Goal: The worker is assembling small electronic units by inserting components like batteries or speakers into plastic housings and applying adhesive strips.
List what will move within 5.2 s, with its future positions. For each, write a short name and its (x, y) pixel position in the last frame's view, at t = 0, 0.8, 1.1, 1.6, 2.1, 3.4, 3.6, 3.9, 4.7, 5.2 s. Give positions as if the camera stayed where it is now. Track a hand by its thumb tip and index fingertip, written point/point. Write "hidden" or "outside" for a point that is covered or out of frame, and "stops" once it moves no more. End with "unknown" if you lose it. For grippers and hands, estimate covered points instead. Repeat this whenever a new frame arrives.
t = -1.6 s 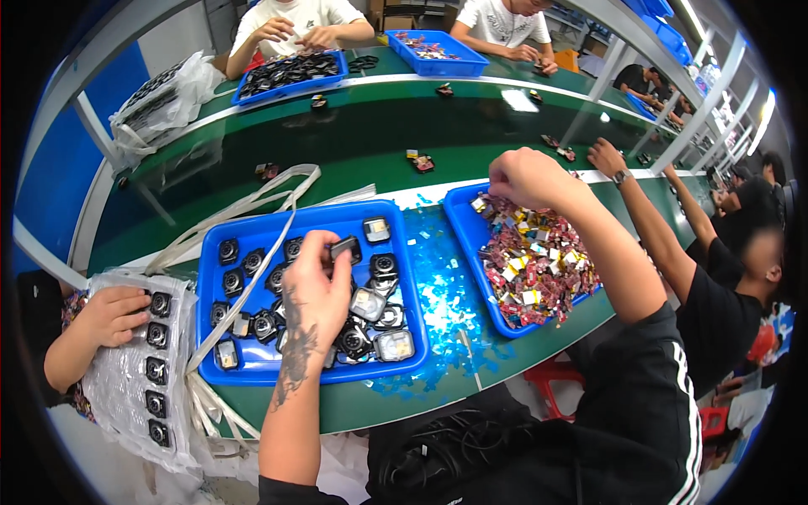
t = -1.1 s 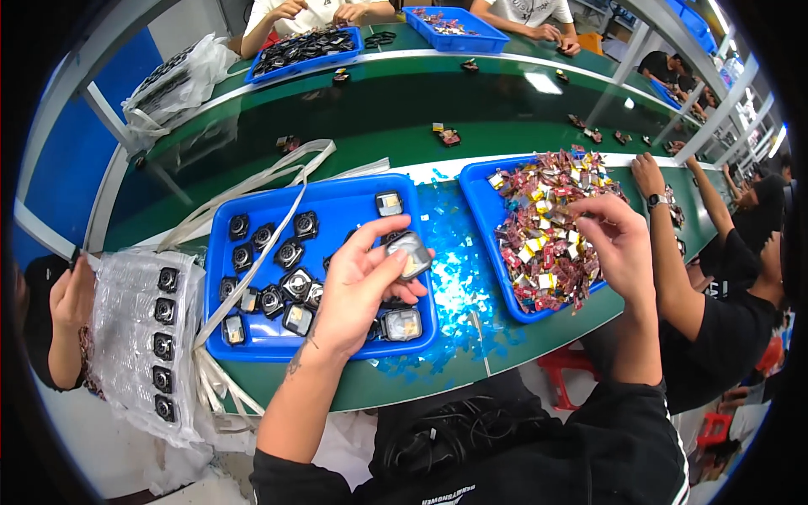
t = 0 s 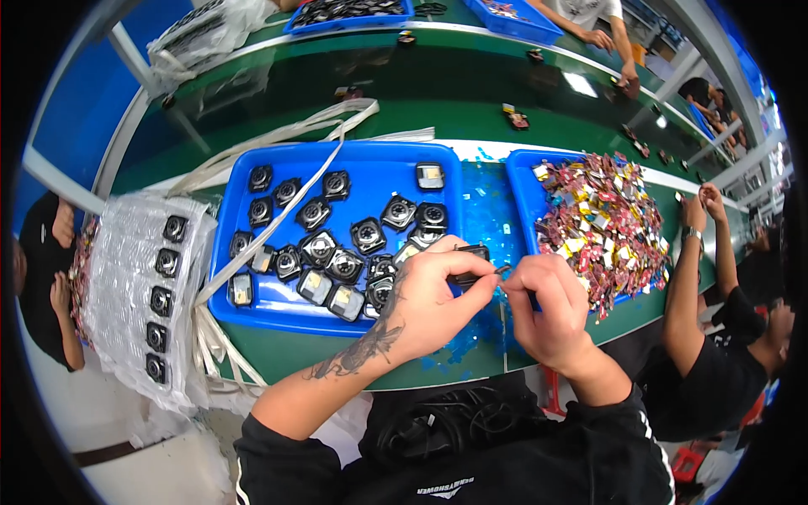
black square plastic housing: (471, 261) (482, 268) (478, 261) (480, 260) (431, 230) (492, 252) (490, 254) (491, 258) (477, 240) (485, 259)
red circuit board with battery: (508, 273) (514, 276) (505, 269) (502, 284) (473, 299) (487, 290) (486, 291) (487, 294) (482, 278) (495, 294)
left hand: (491, 284)/(490, 275) (496, 292)/(496, 283) (495, 285)/(494, 279) (490, 285)/(501, 278) (439, 225)/(436, 205) (481, 276)/(486, 233) (481, 278)/(487, 235) (480, 282)/(487, 240) (471, 258)/(470, 211) (478, 289)/(505, 264)
right hand: (511, 281)/(515, 278) (518, 279)/(525, 267) (513, 288)/(521, 281) (511, 282)/(505, 262) (489, 319)/(486, 307) (500, 276)/(510, 267) (501, 274)/(509, 266) (501, 278)/(513, 273) (496, 275)/(517, 255) (517, 288)/(518, 281)

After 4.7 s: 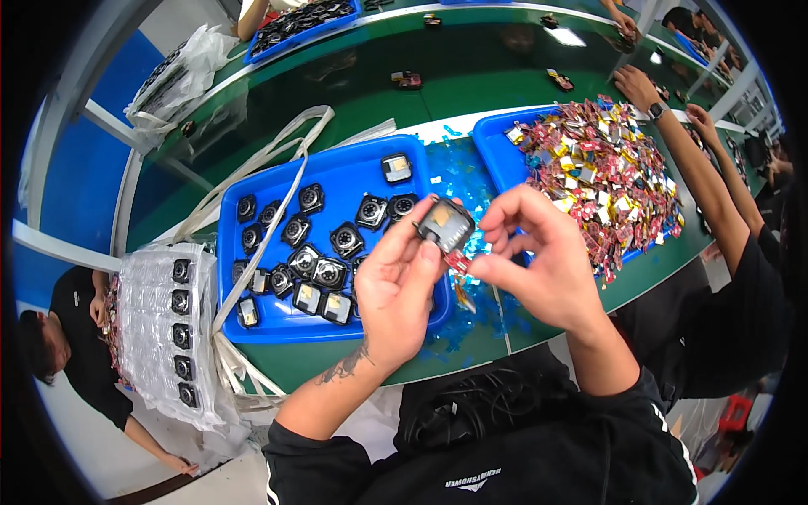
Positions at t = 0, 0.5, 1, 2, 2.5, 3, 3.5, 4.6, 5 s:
black square plastic housing: (446, 225) (451, 243) (458, 246) (449, 246) (436, 242) (430, 103) (469, 90) stops
red circuit board with battery: (457, 263) (466, 279) (473, 256) (458, 250) (436, 241) (424, 104) (463, 88) stops
red circuit board with battery: hidden hidden hidden hidden hidden hidden hidden (588, 145) (526, 203)
left hand: (434, 246)/(430, 197) (452, 276)/(470, 246) (467, 277)/(476, 255) (464, 268)/(435, 198) (463, 261)/(441, 204) (388, 235)/(390, 209) (353, 216)/(351, 208) (422, 224)/(433, 198) (459, 257)/(455, 223)
right hand: (464, 259)/(485, 234) (487, 269)/(488, 262) (483, 270)/(495, 242) (477, 259)/(506, 234) (472, 252)/(476, 202) (429, 114)/(438, 90) (513, 78)/(516, 74) (589, 145)/(592, 141) (546, 203)/(542, 185)

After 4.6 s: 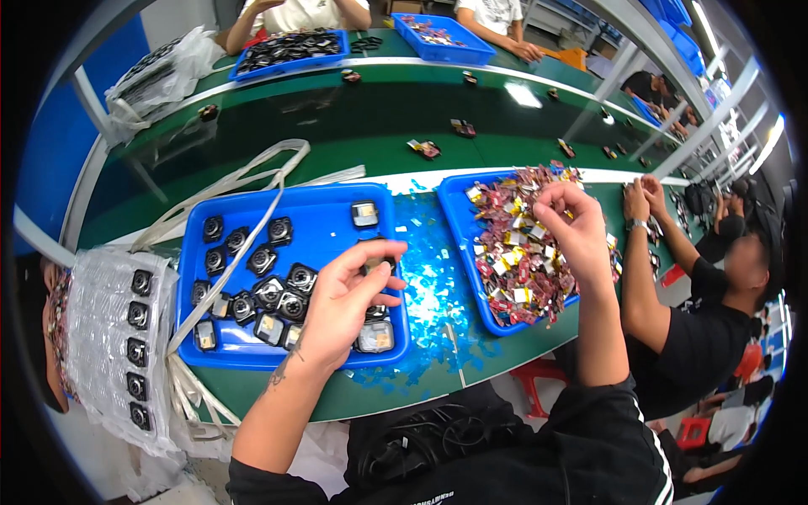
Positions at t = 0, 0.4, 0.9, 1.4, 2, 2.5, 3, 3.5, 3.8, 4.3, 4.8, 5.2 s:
black square plastic housing: (379, 265) (383, 262) (397, 272) (393, 268) (397, 278) (382, 272) (386, 277) (383, 271) (420, 284) (430, 281) stops
red circuit board with battery: (537, 206) (484, 255) (430, 294) (487, 299) (461, 292) (424, 285) (419, 292) (445, 304) (431, 306) (426, 304) (436, 304) (442, 310)
left hand: (390, 267)/(399, 245) (422, 299)/(421, 269) (418, 293)/(423, 294) (435, 324)/(432, 280) (434, 316)/(434, 301) (426, 301)/(423, 296) (414, 291)/(420, 277) (373, 271)/(372, 257) (411, 289)/(408, 263) (421, 301)/(420, 259) (422, 308)/(422, 266) (415, 307)/(418, 270)
right hand: (538, 206)/(541, 203) (500, 255)/(497, 239) (440, 314)/(433, 293) (454, 313)/(449, 290) (448, 291)/(453, 283) (459, 280)/(469, 279) (462, 287)/(455, 269) (452, 305)/(446, 294) (436, 301)/(430, 284) (442, 297)/(445, 283) (437, 297)/(445, 293) (426, 294)/(461, 293)

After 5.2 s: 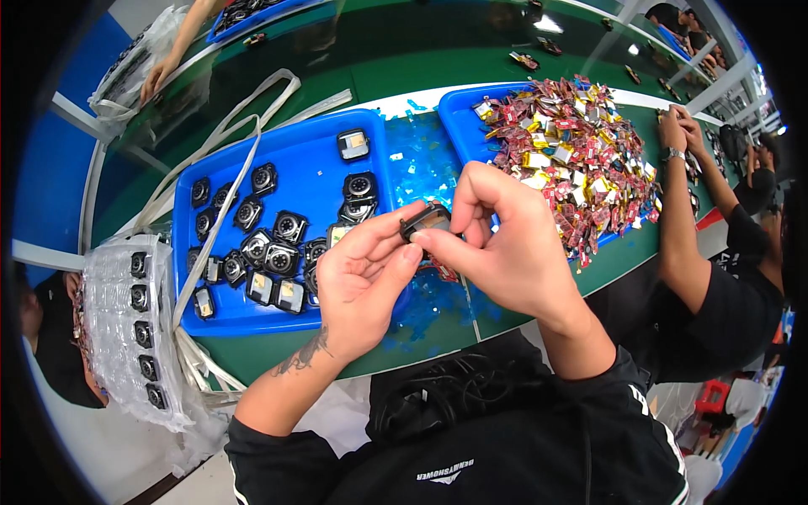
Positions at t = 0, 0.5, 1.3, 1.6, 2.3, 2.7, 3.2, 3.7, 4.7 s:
black square plastic housing: (425, 223) (415, 221) (432, 229) (437, 240) (417, 63) (431, 45) stops
red circuit board with battery: (437, 263) (436, 256) (442, 245) (442, 249) (412, 62) (430, 41) stops
black square plastic housing: hidden hidden hidden hidden hidden hidden (358, 201) (364, 219) (389, 226)
red circuit board with battery: hidden hidden hidden hidden hidden hidden hidden (558, 118) (441, 235)
left hand: (414, 254)/(417, 207) (422, 258)/(437, 230) (432, 262)/(437, 218) (434, 266)/(440, 216) (371, 223)/(363, 194) (351, 184)/(345, 195) (332, 180)/(367, 173) (371, 209)/(365, 192) (435, 259)/(428, 243)
right hand: (426, 237)/(470, 235) (462, 262)/(467, 247) (455, 247)/(474, 213) (459, 252)/(476, 214) (416, 83)/(432, 57) (468, 47)/(468, 36) (497, 169)/(494, 147) (554, 118)/(569, 107) (433, 232)/(434, 219)

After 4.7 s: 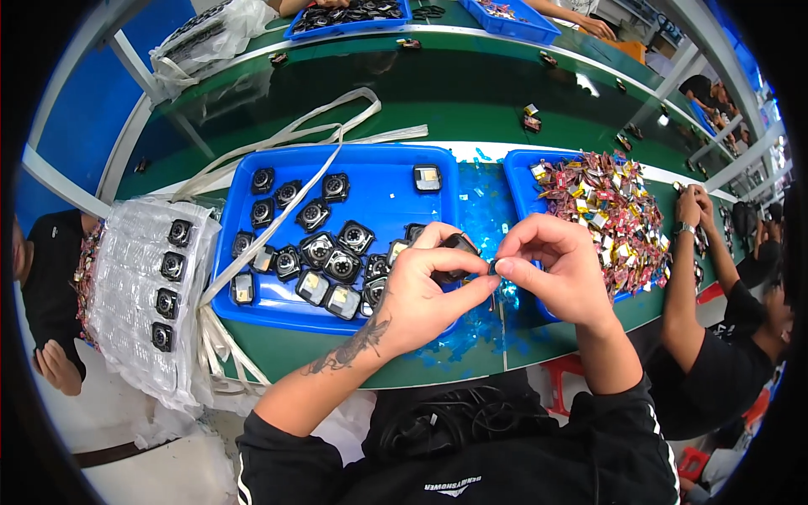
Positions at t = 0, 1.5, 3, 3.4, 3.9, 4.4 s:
black square plastic housing: (457, 252) (441, 225) (492, 237) (478, 213) (473, 215) (480, 259)
red circuit board with battery: (502, 268) (443, 261) (482, 273) (474, 260) (491, 246) (504, 276)
left hand: (492, 288)/(488, 273) (437, 228)/(439, 204) (468, 264)/(474, 224) (444, 236)/(441, 200) (456, 248)/(473, 224) (469, 277)/(479, 262)
right hand: (499, 264)/(500, 254) (452, 263)/(453, 252) (490, 252)/(511, 252) (462, 297)/(484, 230) (491, 256)/(503, 223) (542, 269)/(536, 248)

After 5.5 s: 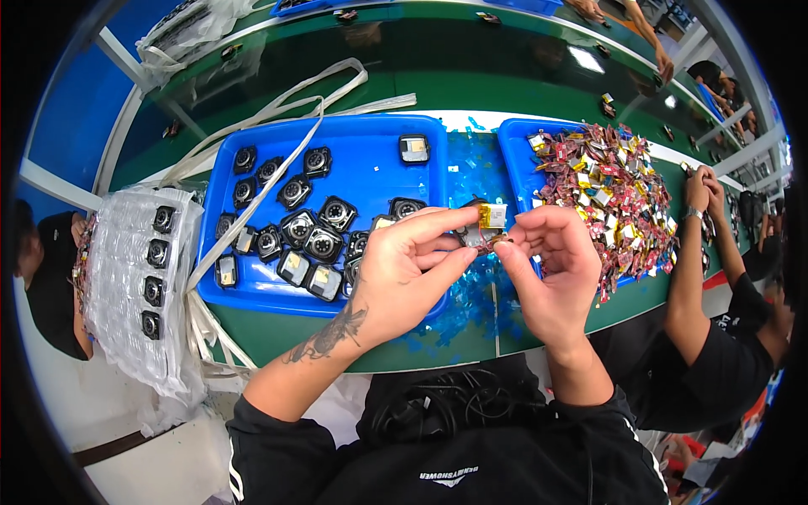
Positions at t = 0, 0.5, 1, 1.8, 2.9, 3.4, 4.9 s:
black square plastic housing: (477, 227) (479, 225) (470, 146) (526, 89) stops
red circuit board with battery: (492, 235) (482, 224) (458, 146) (521, 85) stops
black square plastic housing: (414, 149) (414, 149) (414, 149) (415, 154) (425, 209) (418, 208) (445, 225)
red circuit board with battery: hidden hidden hidden hidden (642, 167) (640, 163) (550, 230)
left hand: (470, 257)/(479, 210) (473, 252)/(454, 184) (433, 241)/(412, 199) (175, 306)/(128, 213) (425, 209)/(429, 176) (426, 213)/(437, 202) (477, 251)/(481, 240)
right hand: (498, 246)/(519, 218) (490, 240)/(510, 205) (487, 152)/(486, 111) (422, 172)/(426, 155) (643, 171)/(646, 173) (646, 168)/(645, 161) (534, 231)/(539, 220)

